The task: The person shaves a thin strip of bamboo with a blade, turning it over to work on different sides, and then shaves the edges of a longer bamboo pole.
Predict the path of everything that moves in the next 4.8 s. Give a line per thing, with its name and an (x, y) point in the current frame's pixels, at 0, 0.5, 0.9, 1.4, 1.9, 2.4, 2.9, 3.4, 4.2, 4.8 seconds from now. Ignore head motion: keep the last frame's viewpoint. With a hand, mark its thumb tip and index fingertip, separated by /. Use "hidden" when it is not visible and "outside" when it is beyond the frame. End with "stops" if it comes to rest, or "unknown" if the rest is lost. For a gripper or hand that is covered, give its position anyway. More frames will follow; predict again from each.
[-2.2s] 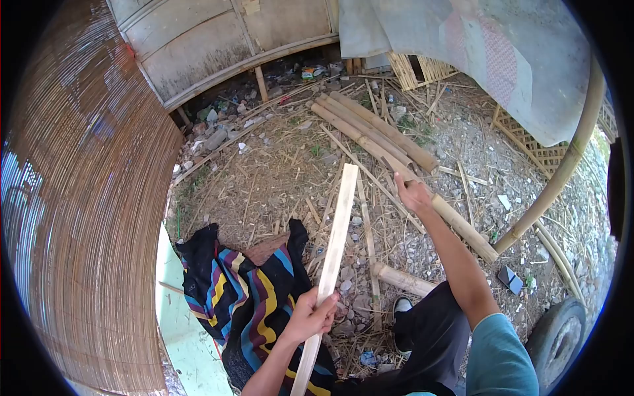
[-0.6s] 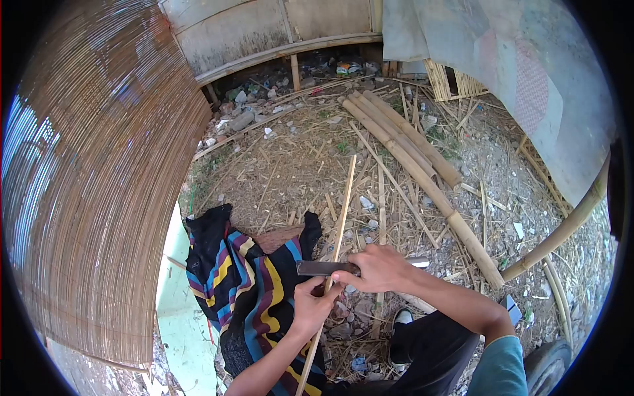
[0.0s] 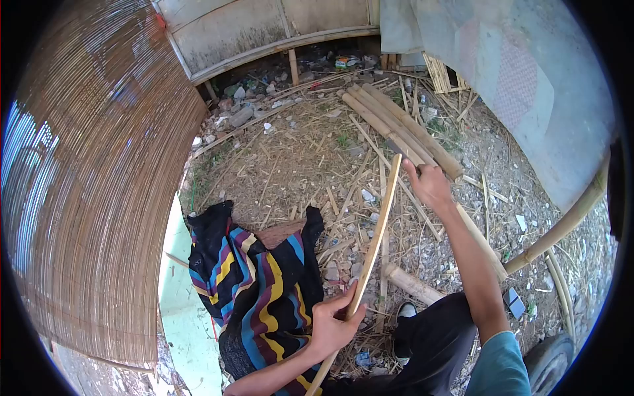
long pale bamboo strip: (361, 287) (329, 276) (341, 289) (329, 275) (335, 282) (317, 274) (319, 291) (294, 289) (267, 96) (292, 111)
knife with shiny metal handle: (412, 167) (377, 222) (378, 212) (422, 190) (372, 240) (425, 174) (398, 196) (384, 227) (358, 262) (358, 241)
left hand: (361, 299)/(354, 276) (335, 265)/(342, 271) (346, 283)/(342, 291) (333, 273)/(339, 285) (339, 283)/(335, 291) (324, 274)/(326, 287) (335, 275)/(329, 275) (329, 283)/(310, 271) (296, 177)/(254, 130) (288, 202)/(297, 199)
right hand: (400, 160)/(416, 177) (361, 225)/(377, 222) (353, 210)/(381, 214) (411, 170)/(415, 198) (353, 251)/(379, 236) (411, 152)/(422, 168) (378, 192)/(393, 198) (365, 247)/(367, 214) (337, 264)/(337, 244) (348, 262)/(359, 232)

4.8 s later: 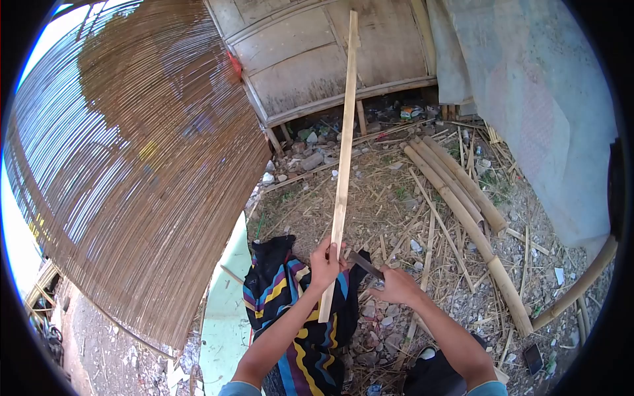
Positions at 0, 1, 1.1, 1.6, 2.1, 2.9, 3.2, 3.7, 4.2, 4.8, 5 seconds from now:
long pale bamboo strip: (344, 173) (327, 212) (327, 209) (347, 234) (361, 229) (357, 230) (382, 234) (369, 222) (364, 227) (369, 236) (369, 225)
knife with shiny metal handle: (382, 278) (360, 274) (360, 276) (355, 287) (406, 245) (369, 271) (413, 236) (367, 286) (378, 263) (405, 238) (372, 285)
left hand: (334, 241)/(341, 240) (324, 267)/(330, 279) (321, 269)/(327, 282) (332, 280)/(335, 302) (346, 288)/(346, 294) (346, 279)/(340, 288) (354, 292)/(358, 289) (348, 294)/(350, 297) (346, 290)/(356, 293) (344, 292)/(347, 306) (344, 287)/(342, 305)
right hand: (371, 292)/(386, 272) (352, 281)/(358, 261) (348, 283)/(358, 265) (345, 299)/(365, 278) (393, 246)/(410, 243) (357, 283)/(380, 265) (401, 238)/(421, 236) (358, 298)/(380, 276) (364, 275)/(389, 259) (391, 243)/(415, 235) (363, 292)/(384, 272)

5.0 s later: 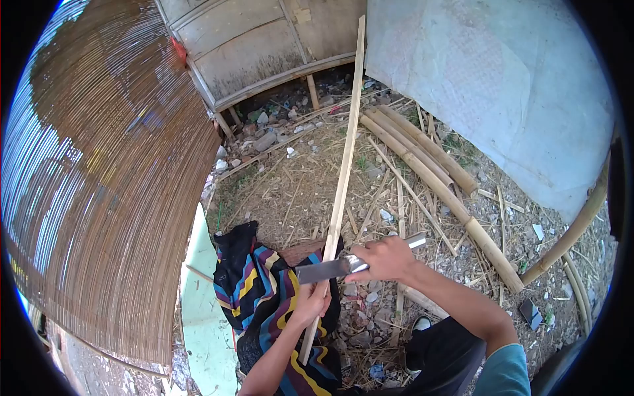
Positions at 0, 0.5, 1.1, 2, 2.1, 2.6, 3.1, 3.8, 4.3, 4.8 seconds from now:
long pale bamboo strip: (341, 196) (348, 196) (383, 187) (317, 196) (319, 194) (357, 198) (357, 204) (356, 204) (361, 201) (355, 206)
knife with shiny metal handle: (357, 263) (370, 237) (420, 187) (394, 215) (394, 216) (368, 243) (385, 218) (376, 241) (371, 256) (369, 254)
left hand: (325, 271)/(326, 291) (335, 279)/(334, 293) (345, 305)/(340, 314) (327, 272)/(326, 286) (331, 275)/(329, 285) (345, 282)/(336, 287) (349, 285)/(335, 295) (349, 284)/(338, 294) (351, 286)/(338, 300) (350, 289)/(336, 301)
right hand: (348, 274)/(368, 248) (358, 246)/(380, 225) (412, 181)/(427, 184) (386, 218)/(401, 212) (384, 221)/(399, 214) (358, 258)/(378, 233) (370, 229)/(391, 212) (365, 251)/(381, 226) (363, 261)/(385, 240) (361, 261)/(378, 241)

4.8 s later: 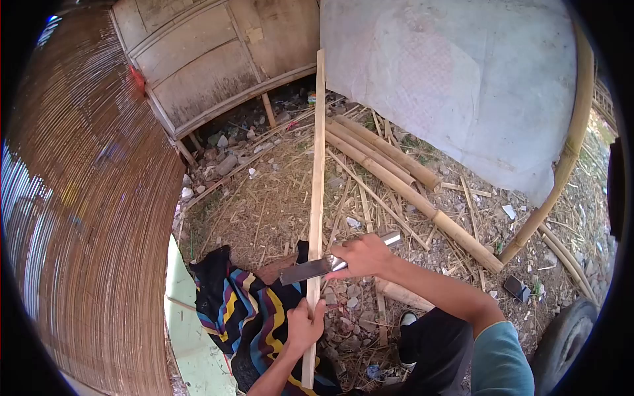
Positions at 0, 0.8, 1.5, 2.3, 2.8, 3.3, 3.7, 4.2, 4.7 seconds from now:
long pale bamboo strip: (316, 220) (275, 232) (296, 238) (279, 248) (275, 258) (266, 248) (341, 239) (340, 227) (335, 220)
knife with shiny metal handle: (337, 262) (306, 303) (342, 208) (302, 271) (307, 299) (300, 304) (316, 270) (358, 227) (351, 232)
left hand: (324, 298)/(314, 311) (299, 344)/(288, 354) (293, 368)/(283, 370) (300, 365)/(291, 368) (293, 373)/(282, 376) (290, 370)/(285, 372) (323, 352)/(315, 353) (341, 347)/(327, 352) (329, 275)/(325, 273)
right hand: (329, 270)/(343, 249) (301, 310)/(318, 278) (326, 226)/(352, 197) (292, 286)/(312, 251) (301, 317)/(308, 285) (297, 324)/(304, 290) (310, 271)/(323, 266) (351, 214)/(342, 231) (333, 232)/(335, 240)

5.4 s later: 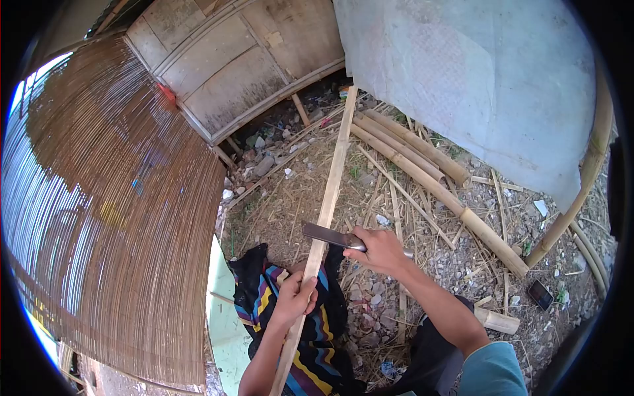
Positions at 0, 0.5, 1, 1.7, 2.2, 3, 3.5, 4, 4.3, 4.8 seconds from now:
long pale bamboo strip: (318, 246) (316, 257) (322, 256) (340, 279) (315, 277) (313, 275) (358, 260) (324, 313) (318, 295) (318, 295)
knife with shiny metal handle: (355, 242) (344, 255) (340, 270) (372, 212) (358, 235) (338, 272) (382, 205) (375, 239) (329, 288) (329, 288)
left hand: (315, 274)/(315, 282) (314, 304)/(313, 314) (318, 309)/(318, 321) (316, 344)/(321, 352) (303, 332)/(311, 351) (311, 314)/(315, 323) (318, 322)/(320, 327) (328, 294)/(331, 288) (322, 291)/(320, 283) (326, 302)/(326, 297)
right hand: (342, 249)/(354, 235) (333, 266)/(351, 247) (328, 281)/(342, 258) (354, 225)/(373, 220) (341, 247)/(361, 236) (326, 281)/(342, 265) (371, 213)/(382, 217) (364, 237)/(377, 237) (318, 295)/(328, 281) (320, 297)/(328, 283)

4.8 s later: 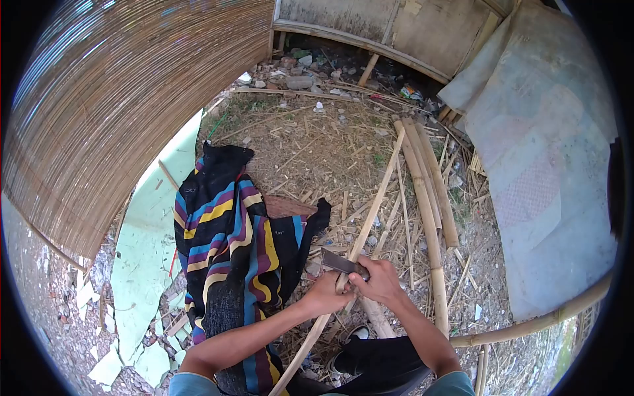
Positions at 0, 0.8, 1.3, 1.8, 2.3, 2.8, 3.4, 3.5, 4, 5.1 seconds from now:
long pale bamboo strip: (347, 272) (346, 265) (345, 260) (357, 267) (344, 252) (351, 250) (377, 239) (383, 233) (401, 232) hidden
knife with shiny metal handle: (361, 271) (372, 257) (361, 269) (413, 237) (384, 223) (381, 235) (452, 171) (445, 172) (481, 159) hidden
left hand: (356, 287)/(354, 280) (346, 275)/(341, 274) (345, 275)/(349, 270) (351, 281)/(354, 281) (347, 263)/(339, 264) (345, 273)/(338, 274) (351, 286)/(342, 287) (351, 288)/(340, 290) (352, 300)/(343, 298) unknown
right hand: (347, 275)/(358, 264) (359, 258)/(371, 252) (344, 274)/(360, 260) (403, 231)/(413, 234) (368, 223)/(386, 220) (360, 236)/(384, 228) (435, 164)/(447, 178) (431, 170)/(444, 180) (472, 147)/(483, 161) unknown

